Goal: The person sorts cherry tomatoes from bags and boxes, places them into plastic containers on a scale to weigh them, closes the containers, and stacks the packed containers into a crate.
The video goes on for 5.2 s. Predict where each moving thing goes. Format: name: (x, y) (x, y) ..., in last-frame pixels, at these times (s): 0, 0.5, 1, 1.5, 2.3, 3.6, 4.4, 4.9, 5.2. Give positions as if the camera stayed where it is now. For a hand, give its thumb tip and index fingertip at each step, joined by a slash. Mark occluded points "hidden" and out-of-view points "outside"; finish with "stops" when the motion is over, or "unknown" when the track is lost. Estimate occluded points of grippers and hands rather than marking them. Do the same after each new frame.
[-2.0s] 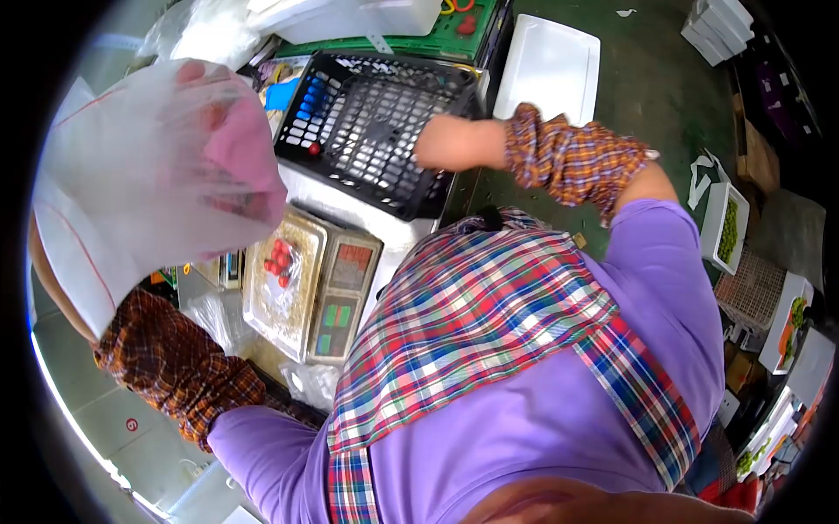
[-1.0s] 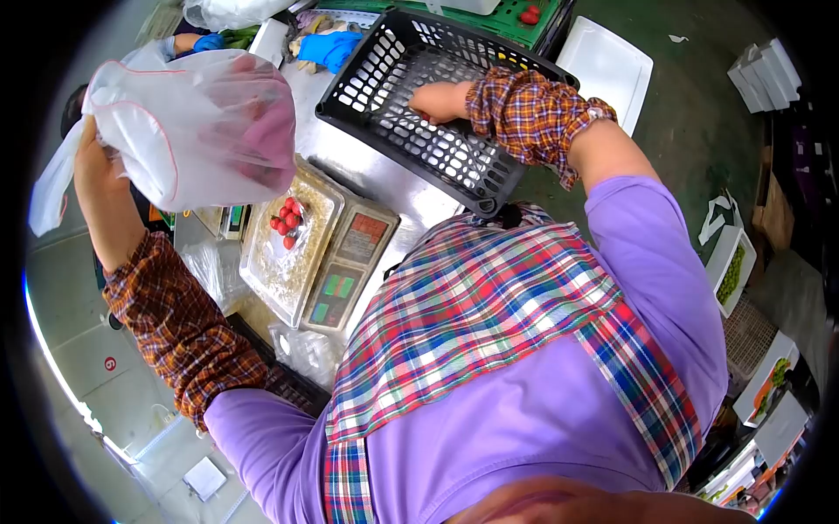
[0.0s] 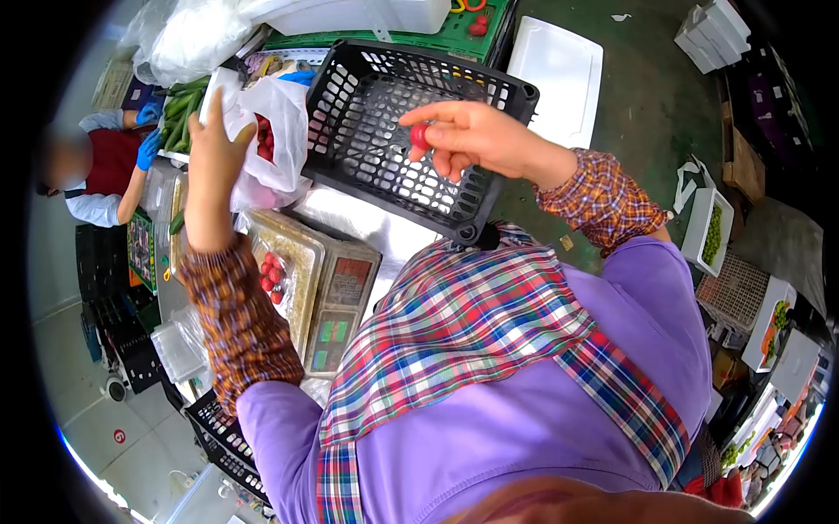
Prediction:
black perforated plastic crate: (413, 134) (413, 134) (413, 134) (385, 174) (598, 102) (671, 126) (641, 117) (617, 107) (562, 80)
single red cherry tomato: (419, 135) (411, 159) (364, 206) (276, 275) hidden hidden hidden hidden hidden
teal and yellow scissors: hidden hidden hidden hidden (532, 97) (556, 88) (503, 101) (416, 106) (364, 94)
left hand: (259, 122)/(233, 88) (411, 168)/(412, 155) (355, 200)/(373, 198) (273, 287)/(266, 269) (280, 296)/(275, 294) (549, 94)/(547, 91) (504, 114)/(502, 108) (420, 119)/(414, 117) (373, 100)/(358, 105)
right hand: (427, 131)/(404, 125) (418, 161)/(403, 161) (503, 123)/(519, 115) (490, 163)/(485, 165) (614, 152)/(602, 147) (673, 206)/(672, 207) (661, 174)/(654, 169) (637, 176)/(628, 176) (585, 136)/(580, 136)

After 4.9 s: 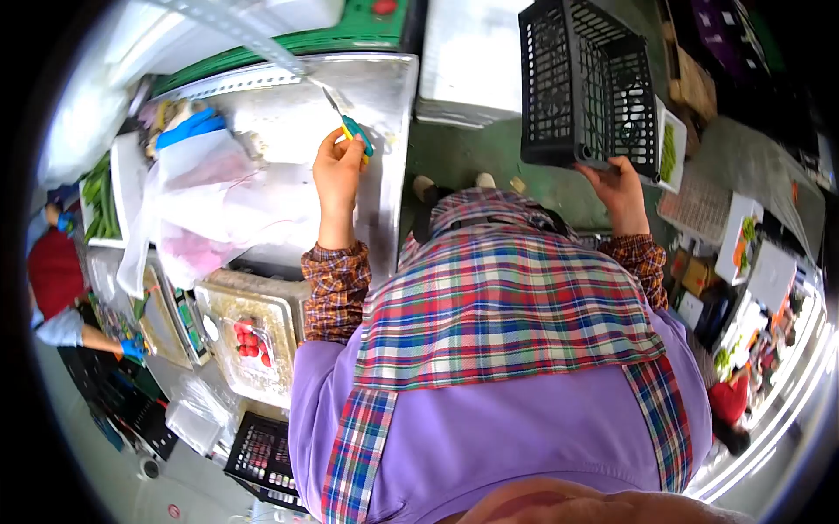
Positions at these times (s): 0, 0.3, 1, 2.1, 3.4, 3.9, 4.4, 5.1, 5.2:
black perforated plastic crate: (587, 85) (522, 60) (492, 23) (495, 24) (481, 9) stops
teal and yellow scissors: (349, 126) (282, 121) (249, 111) hidden hidden (250, 111) stops
small bunch of cherry tomatoes: (384, 5) (384, 5) (384, 5) hidden hidden outside (500, 52) stops
left hand: (356, 137)/(347, 130) (292, 123)/(276, 129) (250, 114)/(243, 118) (399, 7)/outside outside outside (456, 55)/(447, 53) (366, 287)/(355, 279) (367, 309)/(357, 301)
right hand: (609, 156)/(597, 153) (549, 116)/(543, 115) (475, 79)/(467, 84) (458, 75)/(447, 84) (513, 111)/(509, 109) (512, 106)/(509, 110) (492, 111)/(484, 111) (269, 212)/(252, 147) (232, 208)/(222, 160)

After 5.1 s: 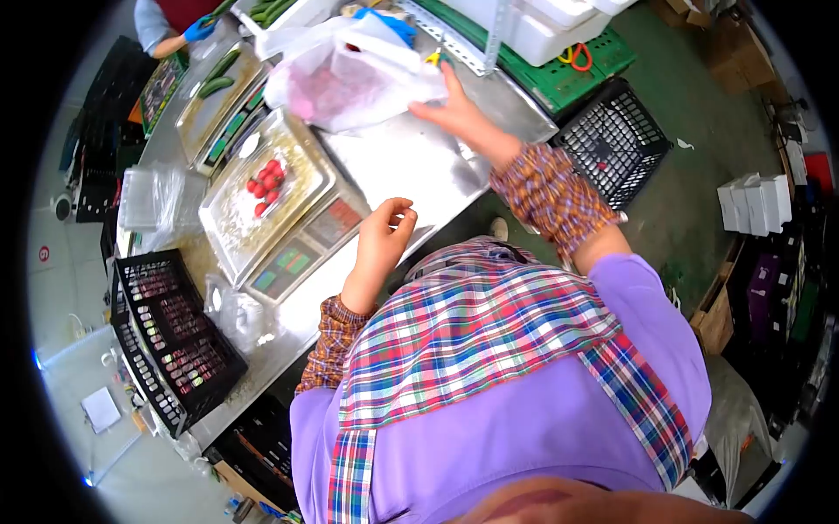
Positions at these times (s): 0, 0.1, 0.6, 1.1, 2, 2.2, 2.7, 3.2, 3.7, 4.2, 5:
white plastic bag of cherry tomatoes: (351, 79) (339, 76) (376, 95) (398, 124) (435, 126) (442, 125) (432, 125) (423, 139) (424, 126) (428, 141) (421, 125)
left hand: (416, 214)/(411, 205) (399, 230)/(395, 220) (357, 179)/(353, 173) (386, 136)/(386, 134) (392, 109)/(349, 97) (370, 115)/(353, 98) (348, 62)/(337, 45) (367, 154)/(365, 129) (370, 134)/(372, 119) (391, 189)/(387, 187) (412, 158)/(389, 112)
right hand: (415, 105)/(443, 68) (394, 80)/(415, 55) (469, 97)/(449, 77) (512, 205)/(501, 182) (510, 53)/(490, 51) (534, 51)/(521, 46) (425, 107)/(401, 90) (424, 85)/(415, 63) (471, 181)/(459, 176) (489, 222)/(487, 220) (443, 166)/(437, 159)

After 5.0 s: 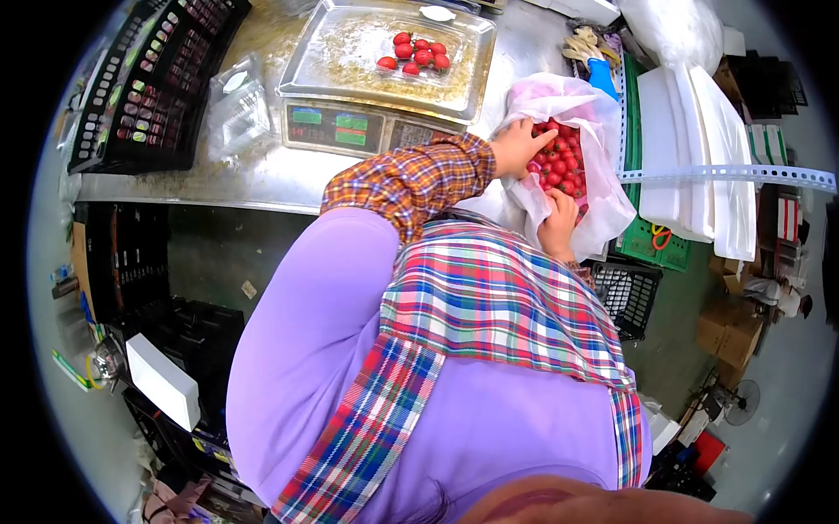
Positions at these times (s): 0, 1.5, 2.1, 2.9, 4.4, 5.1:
single red cherry tomato: hidden hidden hidden hidden (580, 234) (617, 303)
handful of cherry tomatoes: hidden (519, 156) (531, 181) (533, 172) (528, 170) hidden
handful of cherry tomatoes: hidden (558, 198) (562, 182) (576, 197) (603, 255) hidden
left hand: (524, 173)/(555, 132) (540, 146)/(538, 145) (554, 160)/(549, 180) (545, 158)/(550, 169) (551, 167)/(552, 168) (537, 189)/(549, 176)
right hand: (539, 206)/(542, 197) (566, 187)/(557, 185) (552, 183)/(557, 166) (588, 194)/(575, 173) (610, 243)/(606, 225) (632, 282)/(650, 285)

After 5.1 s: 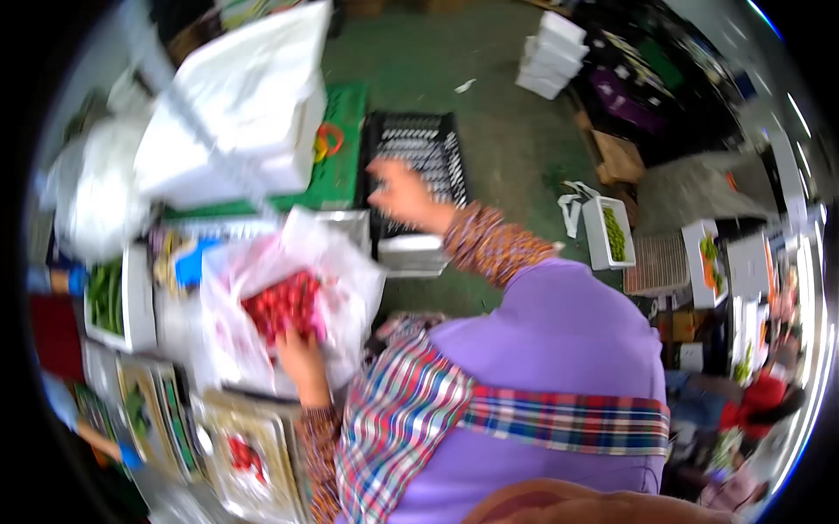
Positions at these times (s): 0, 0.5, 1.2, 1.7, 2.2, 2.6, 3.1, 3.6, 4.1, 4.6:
single red cherry tomato: (405, 200) (445, 151) (445, 151) (445, 151) (445, 151) (445, 151) hidden hidden hidden hidden
handful of cherry tomatoes: hidden hidden hidden (288, 352) (296, 364) (302, 379) (270, 476) (240, 480) hidden hidden
handful of cherry tomatoes: hidden hidden hidden hidden (316, 339) (318, 344) (269, 414) (220, 447) (215, 457) hidden
left hand: (311, 334)/(296, 326) (302, 340)/(288, 336) (310, 344)/(297, 343) (312, 346)/(303, 350) (277, 355)/(293, 349) (276, 370)/(295, 364) (247, 480)/(257, 463) (238, 484)/(226, 475) (246, 500)/(242, 496) (336, 485)/(331, 478)
right hand: (374, 200)/(372, 174) (317, 334)/(313, 325) (309, 336)/(306, 327) (312, 338)/(305, 328) (298, 339)/(289, 338) (291, 339)/(295, 346) (255, 431)/(258, 428) (231, 460)/(223, 454) (220, 471)/(223, 451) (272, 317)/(256, 305)

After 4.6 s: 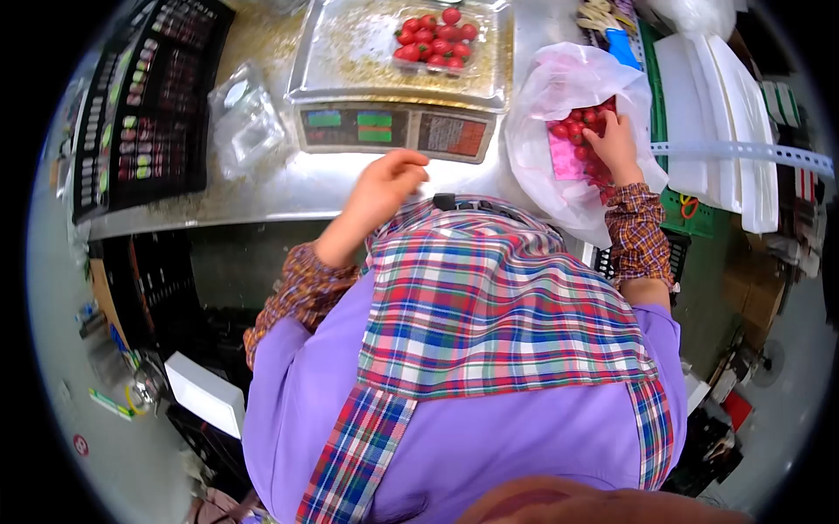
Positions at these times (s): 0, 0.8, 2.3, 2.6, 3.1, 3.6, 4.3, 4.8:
handful of cherry tomatoes: hidden hidden (567, 178) (567, 178) (554, 182) (548, 180) (554, 116) (439, 32)
handful of cherry tomatoes: hidden hidden (572, 180) (577, 183) (569, 198) (566, 188) (583, 149) (473, 36)
left hand: (420, 169)/(424, 162) (535, 170)/(536, 161) (562, 194)/(577, 167) (560, 194)/(576, 169) (565, 191)/(572, 176) (558, 190)/(562, 177) (563, 119)/(564, 106) (447, 33)/(456, 11)
right hand: (587, 130)/(601, 116) (559, 157)/(567, 138) (567, 191)/(582, 171) (563, 192)/(583, 177) (568, 189)/(571, 178) (554, 194)/(566, 178) (583, 128)/(568, 121) (470, 16)/(468, 30)

